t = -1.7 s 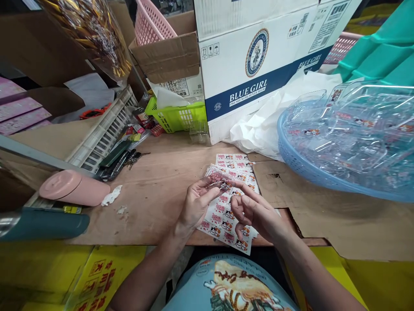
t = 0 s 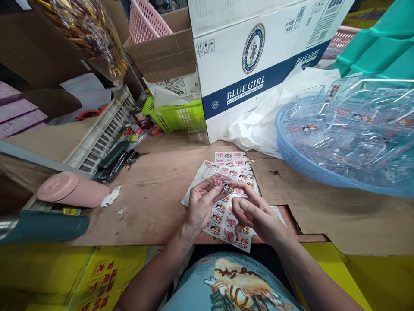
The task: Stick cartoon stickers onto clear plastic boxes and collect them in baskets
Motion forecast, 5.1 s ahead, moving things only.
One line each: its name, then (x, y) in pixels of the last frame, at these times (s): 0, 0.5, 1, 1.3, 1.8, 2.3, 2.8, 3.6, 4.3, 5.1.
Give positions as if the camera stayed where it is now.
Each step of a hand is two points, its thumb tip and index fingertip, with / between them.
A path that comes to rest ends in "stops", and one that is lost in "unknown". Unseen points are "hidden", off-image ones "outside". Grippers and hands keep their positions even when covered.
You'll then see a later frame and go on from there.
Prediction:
left hand: (223, 187)/(223, 181) (224, 187)/(224, 181) (223, 188)/(223, 180) (224, 188)/(224, 180) (224, 188)/(224, 180) (209, 174)/(220, 173) (209, 174)/(216, 173) (210, 179)/(218, 176) (210, 178)/(216, 175) (213, 179)/(217, 176)
right hand: (240, 201)/(230, 183) (237, 200)/(229, 186) (234, 200)/(227, 184) (235, 199)/(228, 184) (232, 200)/(231, 189) (238, 188)/(232, 187) (236, 227)/(224, 213) (237, 189)/(234, 189) (234, 187)/(232, 189) (235, 186)/(233, 189)

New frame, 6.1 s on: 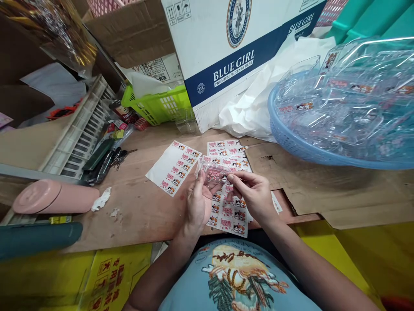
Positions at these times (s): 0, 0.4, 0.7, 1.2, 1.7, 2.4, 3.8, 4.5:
clear plastic box: (215, 177) (215, 176) (213, 177) (210, 179) (201, 182) (193, 193) hidden hidden
red plastic crate: hidden hidden outside outside outside outside (404, 148) (329, 131)
left hand: (204, 171)/(211, 167) (206, 173)/(211, 173) (212, 177)/(213, 176) (212, 183)/(215, 176) (202, 188)/(204, 183) (180, 180)/(191, 185) outside (179, 160)/(167, 150)
right hand: (229, 177)/(227, 178) (226, 176)/(225, 177) (224, 177)/(224, 181) (221, 179)/(222, 184) (211, 182)/(207, 171) (263, 238)/(278, 225) unknown

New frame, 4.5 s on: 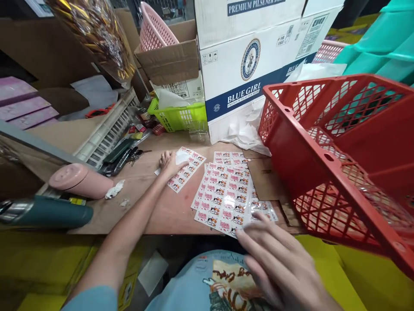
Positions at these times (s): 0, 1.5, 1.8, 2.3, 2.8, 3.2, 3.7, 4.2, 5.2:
partly used cartoon sticker sheet: (182, 168) (208, 167) (208, 167) (208, 167) (208, 167) (208, 167) (205, 164) (212, 158) (225, 201)
clear plastic box: hidden hidden hidden hidden hidden (185, 169) (182, 194) stops
clear plastic box: (199, 133) (199, 133) (199, 133) (199, 131) (169, 162) (154, 169) stops
left hand: (189, 164)/(179, 154) (97, 279)/(101, 270) (111, 226)/(101, 215) (206, 140)/(208, 120) (170, 173)/(173, 151) (162, 180)/(162, 157) (199, 170)/(193, 158) (195, 156)/(187, 140) (228, 176)/(233, 178)
right hand: (252, 266)/(240, 244) (194, 230)/(187, 220) (195, 211)/(189, 205) (215, 195)/(206, 187) (191, 170)/(189, 149) (183, 182)/(183, 146) (209, 161)/(209, 149) (223, 146)/(225, 150) (230, 165)/(229, 171)

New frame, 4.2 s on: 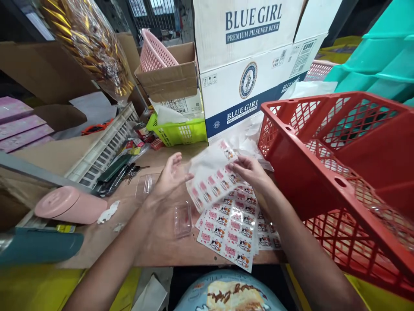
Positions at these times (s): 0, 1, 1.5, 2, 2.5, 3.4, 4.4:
partly used cartoon sticker sheet: (213, 175) (229, 228) (234, 225) (234, 223) (234, 231) (222, 231) (222, 231)
clear plastic box: (182, 219) (182, 219) (182, 219) (182, 219) (182, 219) (182, 219) (200, 206)
left hand: (195, 175)/(186, 157) (232, 199)/(237, 201) (233, 194)/(237, 195) (233, 196)/(236, 196) (229, 189)/(231, 185) (178, 201)/(171, 181) (201, 209)/(203, 198)
right hand: (225, 164)/(226, 167) (234, 186)/(233, 193) (236, 181)/(234, 187) (248, 173)/(245, 178) (264, 167)/(262, 170) (263, 187)/(267, 164) (253, 239)/(228, 193)

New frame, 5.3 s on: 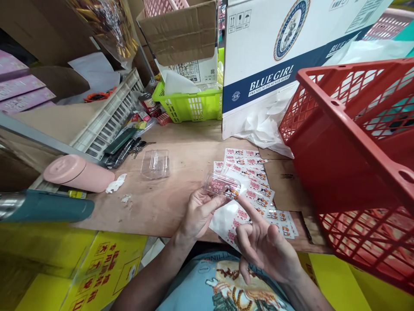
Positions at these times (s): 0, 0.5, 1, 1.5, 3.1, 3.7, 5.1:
partly used cartoon sticker sheet: (232, 216) (232, 216) (232, 216) (232, 216) (239, 210) (235, 208) (215, 191)
clear plastic box: (155, 164) (155, 164) (155, 164) (155, 164) (155, 164) (155, 164) (164, 171)
left hand: (229, 196)/(230, 188) (227, 196)/(228, 188) (227, 195)/(228, 186) (226, 195)/(227, 186) (241, 180)/(241, 173) (227, 176)/(231, 174) (169, 182)/(162, 155)
right hand: (269, 224)/(235, 195) (266, 220)/(234, 194) (267, 221)/(234, 193) (260, 214)/(233, 192) unknown

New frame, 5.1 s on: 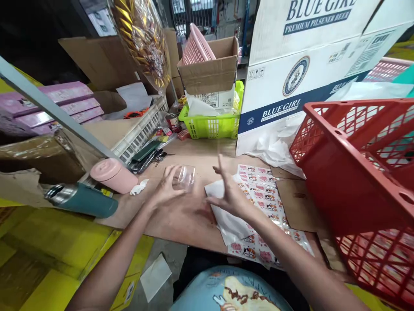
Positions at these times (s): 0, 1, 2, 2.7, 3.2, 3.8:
partly used cartoon sticker sheet: (230, 214) (230, 214) (230, 214) (230, 214) (230, 214) (240, 222)
clear plastic box: (185, 177) (230, 183) (242, 193) (242, 193) (250, 198) hidden
left hand: (187, 189)/(184, 164) (235, 191)/(239, 190) (244, 203)/(244, 193) (239, 194)/(240, 194) (241, 199)/(244, 197) (238, 191)/(233, 190)
right hand: (205, 197)/(218, 156) (239, 176)/(254, 153) (296, 221)/(254, 201) (273, 223)/(251, 199) (254, 220)/(274, 184) (270, 211)/(283, 183)

